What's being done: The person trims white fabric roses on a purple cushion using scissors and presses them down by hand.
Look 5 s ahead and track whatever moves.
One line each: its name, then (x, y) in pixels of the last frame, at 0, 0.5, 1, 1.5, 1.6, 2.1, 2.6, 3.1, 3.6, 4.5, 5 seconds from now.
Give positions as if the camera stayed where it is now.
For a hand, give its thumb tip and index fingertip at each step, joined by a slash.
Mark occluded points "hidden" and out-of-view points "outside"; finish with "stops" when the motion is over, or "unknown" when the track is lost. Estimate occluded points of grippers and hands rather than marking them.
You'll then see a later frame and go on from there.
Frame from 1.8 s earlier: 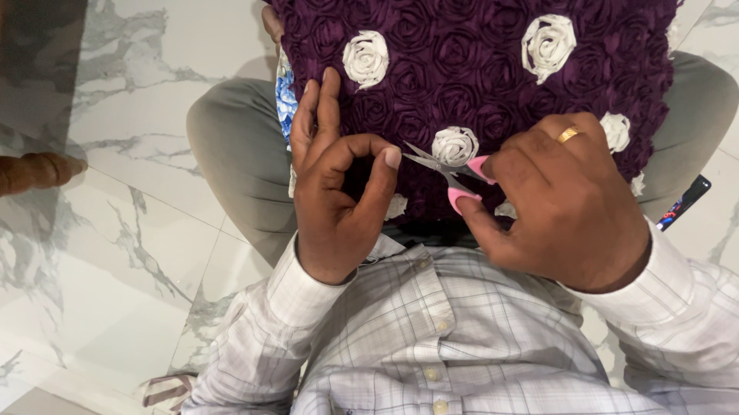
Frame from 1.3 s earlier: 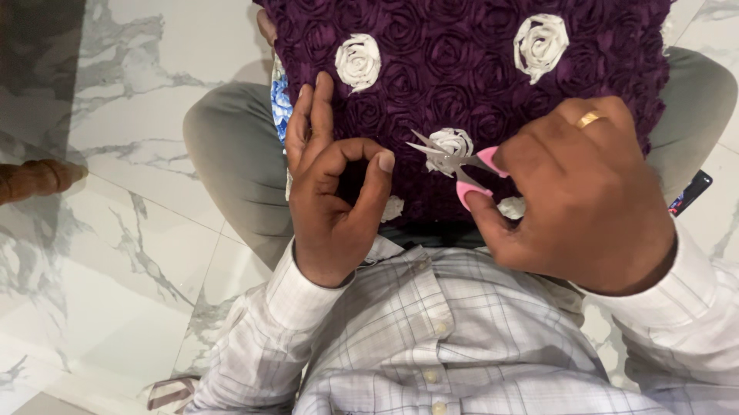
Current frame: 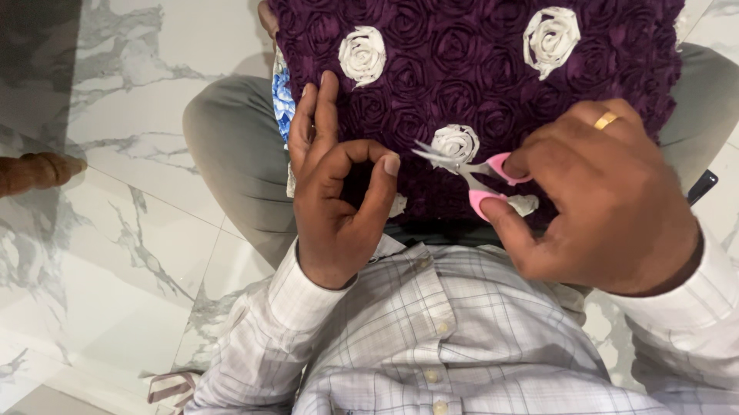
small pink-handled scissors: (465, 169) (461, 165) (449, 164) (438, 163) (440, 163) (438, 164) (481, 175) (520, 157) (499, 158) (506, 145) (510, 143)
left hand: (390, 159)/(383, 162) (388, 165)/(381, 169) (388, 168)/(383, 171) (388, 168)/(383, 171) (388, 169)/(383, 170) (385, 169)/(382, 172) (337, 164)/(337, 179) (335, 167)/(332, 171) (299, 166)/(273, 155) (181, 181)/(149, 178) (280, 168)/(262, 155)
right hand: (485, 197)/(514, 174) (486, 184)/(508, 154) (476, 174)/(503, 155) (462, 175)/(489, 156) (463, 175)/(490, 156) (460, 179)/(486, 161) (495, 206)/(537, 167) (526, 191)/(568, 169) (504, 194)/(542, 172) (511, 183)/(549, 169) (511, 181)/(551, 168)

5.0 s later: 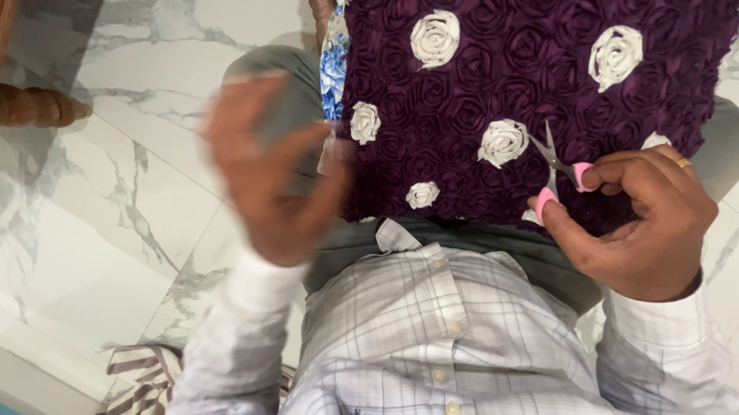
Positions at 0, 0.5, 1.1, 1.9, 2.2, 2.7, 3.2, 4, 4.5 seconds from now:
small pink-handled scissors: (554, 164) (553, 165) (553, 165) (550, 164) (530, 176) (493, 167) (491, 163) (540, 174) (635, 129)
left hand: (336, 146)/(325, 129) (451, 141)/(443, 136) (464, 150)/(443, 134) (437, 146)/(434, 142) (440, 143)/(436, 139) (448, 143)/(440, 136) (450, 145)/(441, 141) (315, 118)/(318, 118) (145, 156)/(141, 161)
right hand: (548, 199)/(591, 193) (549, 198)/(592, 187) (549, 201)/(592, 188) (546, 197)/(590, 186) (533, 204)/(581, 192) (502, 196)/(542, 181) (498, 187)/(535, 173) (543, 204)/(576, 182) (594, 181)/(646, 174)

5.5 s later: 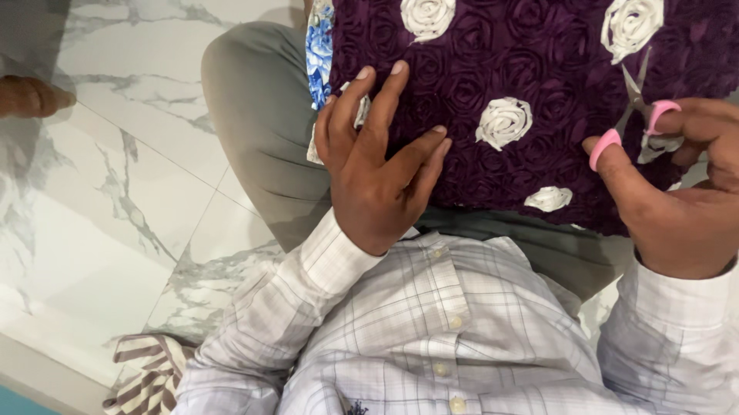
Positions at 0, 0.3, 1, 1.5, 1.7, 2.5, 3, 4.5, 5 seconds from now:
small pink-handled scissors: (636, 101) (635, 100) (621, 102) (620, 103) (621, 102) (625, 103) (602, 130) (502, 165) (639, 123)
left hand: (451, 147)/(438, 135) (425, 145)/(416, 146) (461, 142)/(448, 141) (435, 145)/(427, 148) (415, 141)/(408, 138) (456, 147)/(436, 148) (454, 161)/(442, 163) (462, 157)/(448, 159) (102, 144)/(102, 135)
right hand: (604, 162)/(656, 151) (605, 162)/(655, 150) (596, 161)/(646, 152) (598, 162)/(644, 150) (599, 163)/(644, 149) (603, 162)/(649, 149) (591, 173)/(642, 157) (507, 182)/(540, 176) (600, 178)/(637, 172)

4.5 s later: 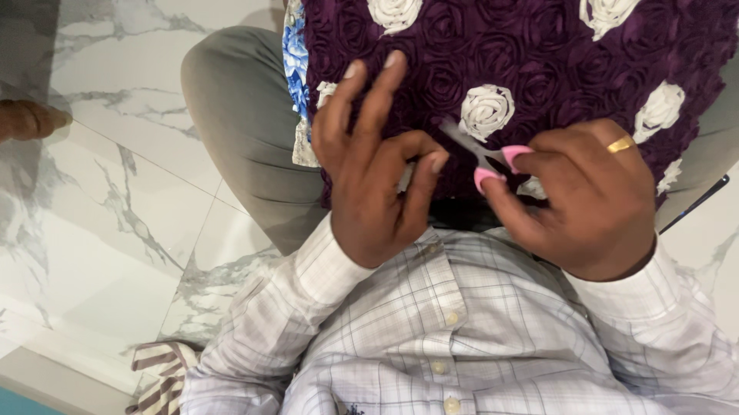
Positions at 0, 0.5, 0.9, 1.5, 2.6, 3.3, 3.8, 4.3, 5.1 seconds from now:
small pink-handled scissors: (483, 153) (622, 99) (611, 83) (615, 85) (619, 80) (675, 67) outside outside outside
purple cushion with white fabric roses: (508, 58) (508, 58) (508, 58) (508, 58) (508, 58) (497, 58) (555, 3) outside (496, 1)
left hand: (440, 148)/(427, 152) (83, 163)/(82, 155) (173, 156)/(161, 169) (383, 146)/(363, 131) (350, 135)/(350, 134) (350, 122)/(302, 78) unknown
right hand: (489, 170)/(521, 162) (587, 158)/(624, 150) (592, 149)/(632, 146) (594, 149)/(629, 142) (593, 146)/(631, 135) (630, 97)/(667, 80) (693, 64)/outside (709, 60)/outside (661, 19)/outside

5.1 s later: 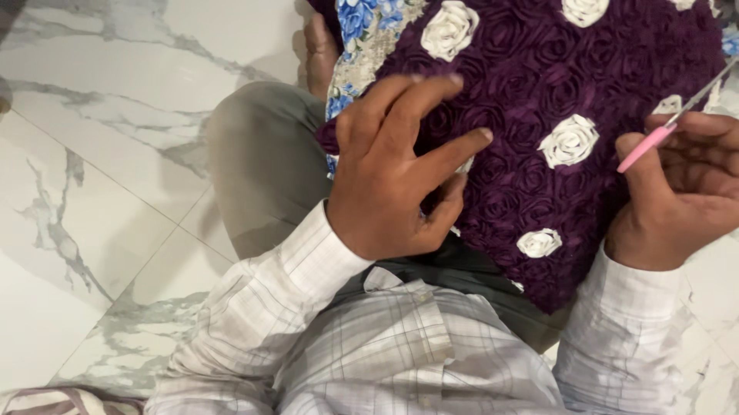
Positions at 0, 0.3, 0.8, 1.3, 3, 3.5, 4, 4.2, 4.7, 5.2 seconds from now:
small pink-handled scissors: (670, 124) (665, 119) (665, 118) (681, 107) outside outside outside (728, 99) (736, 100) (736, 99)
purple cushion with white fabric roses: (548, 115) (554, 114) (554, 114) (554, 114) (581, 37) (587, 32) (569, 30) (566, 40) (573, 30) (574, 30)
left hand: (454, 177)/(480, 142) (466, 156)/(467, 147) (439, 149)/(437, 149) (440, 134)/(430, 131) unknown
right hand: (621, 148)/(677, 129) (620, 141)/(673, 125) (622, 146)/(668, 129) (635, 138)/(672, 121) (730, 101)/(733, 96) (735, 101)/(738, 96) (719, 96)/(734, 90) (708, 103)/(725, 94) (713, 107)/(722, 109) (711, 107)/(724, 107)

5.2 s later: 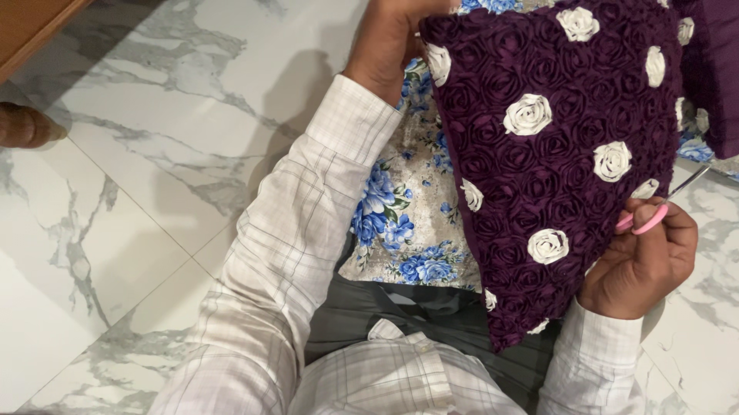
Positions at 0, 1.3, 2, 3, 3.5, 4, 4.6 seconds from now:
small pink-handled scissors: (662, 204) (656, 204) (655, 207) (657, 207) (654, 209) (650, 210) (645, 213)
left hand: (438, 11)/(435, 15) (453, 50)/(452, 50) (452, 64)/(460, 57) (451, 62)/(467, 46) (465, 36)/(462, 38) (493, 66)/(505, 43) (519, 75)/(531, 56)
right hand: (646, 208)/(655, 209) (638, 209)/(654, 207) (638, 210)/(652, 208) (640, 208)/(658, 207) (637, 209)/(655, 208) (634, 213)/(653, 211) (629, 215)/(644, 214)

